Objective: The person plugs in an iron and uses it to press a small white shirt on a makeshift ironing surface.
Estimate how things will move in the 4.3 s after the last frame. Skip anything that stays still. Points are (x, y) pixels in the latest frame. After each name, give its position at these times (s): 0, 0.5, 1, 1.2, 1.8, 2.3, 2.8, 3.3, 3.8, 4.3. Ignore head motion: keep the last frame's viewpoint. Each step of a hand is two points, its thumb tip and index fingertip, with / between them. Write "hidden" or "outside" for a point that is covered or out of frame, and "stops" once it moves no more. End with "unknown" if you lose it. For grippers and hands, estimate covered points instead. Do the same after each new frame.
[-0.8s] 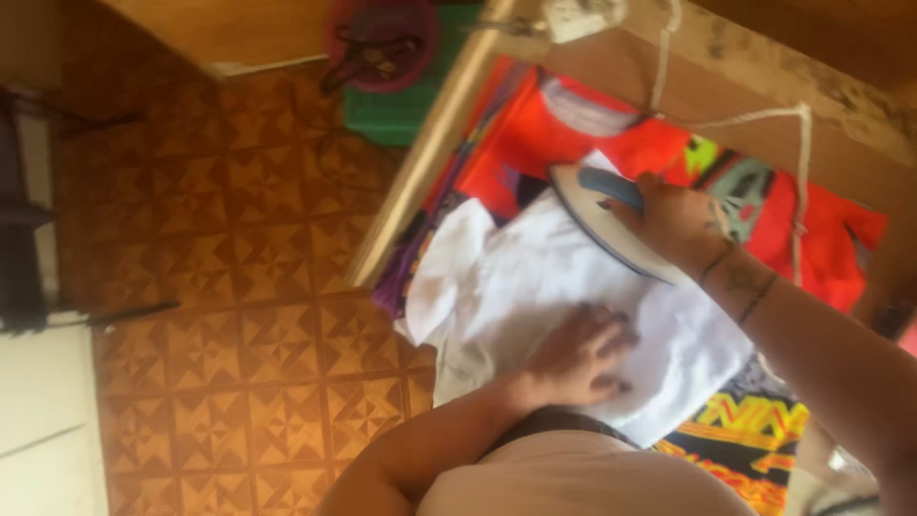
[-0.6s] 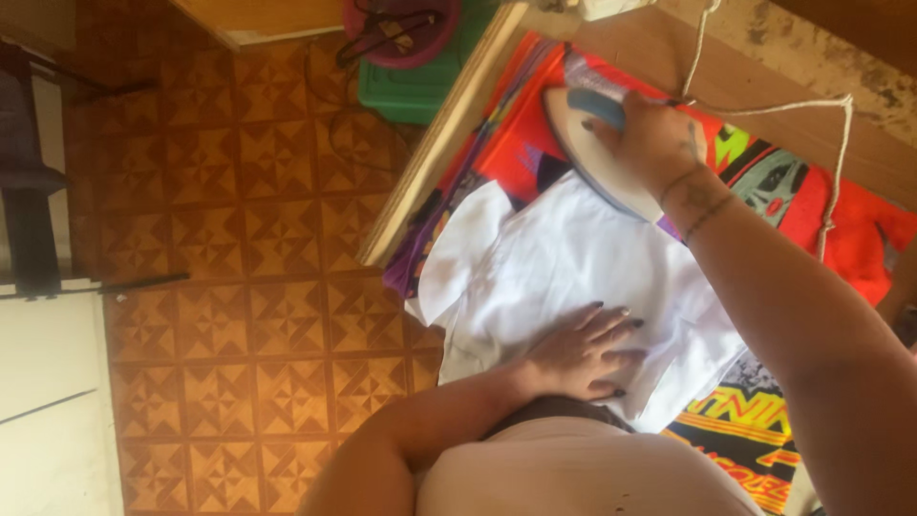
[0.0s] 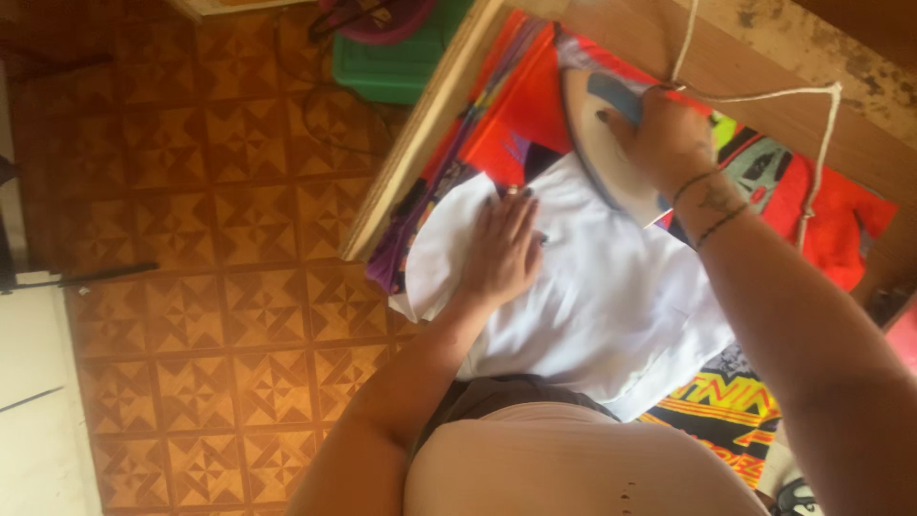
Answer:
white and blue clothes iron: (613, 143) (581, 163) (576, 173) (606, 254) (618, 231) (637, 246) (614, 244) (674, 319) (576, 227) (554, 191)
left hand: (539, 245)/(535, 206) (522, 237)/(513, 202) (516, 230)/(512, 203) (509, 228)/(508, 202) (505, 228)/(501, 200) (510, 225)/(506, 201) (498, 224)/(495, 199) (492, 225)/(490, 201) (473, 215)/(432, 183) (454, 211)/(445, 205)
right hand: (602, 116)/(644, 116) (565, 142)/(603, 139) (567, 155)/(605, 153) (600, 246)/(639, 240) (608, 216)/(650, 219) (629, 231)/(663, 237) (601, 238)/(645, 235) (673, 327)/(706, 317) (563, 213)/(603, 205) (540, 178)/(578, 165)

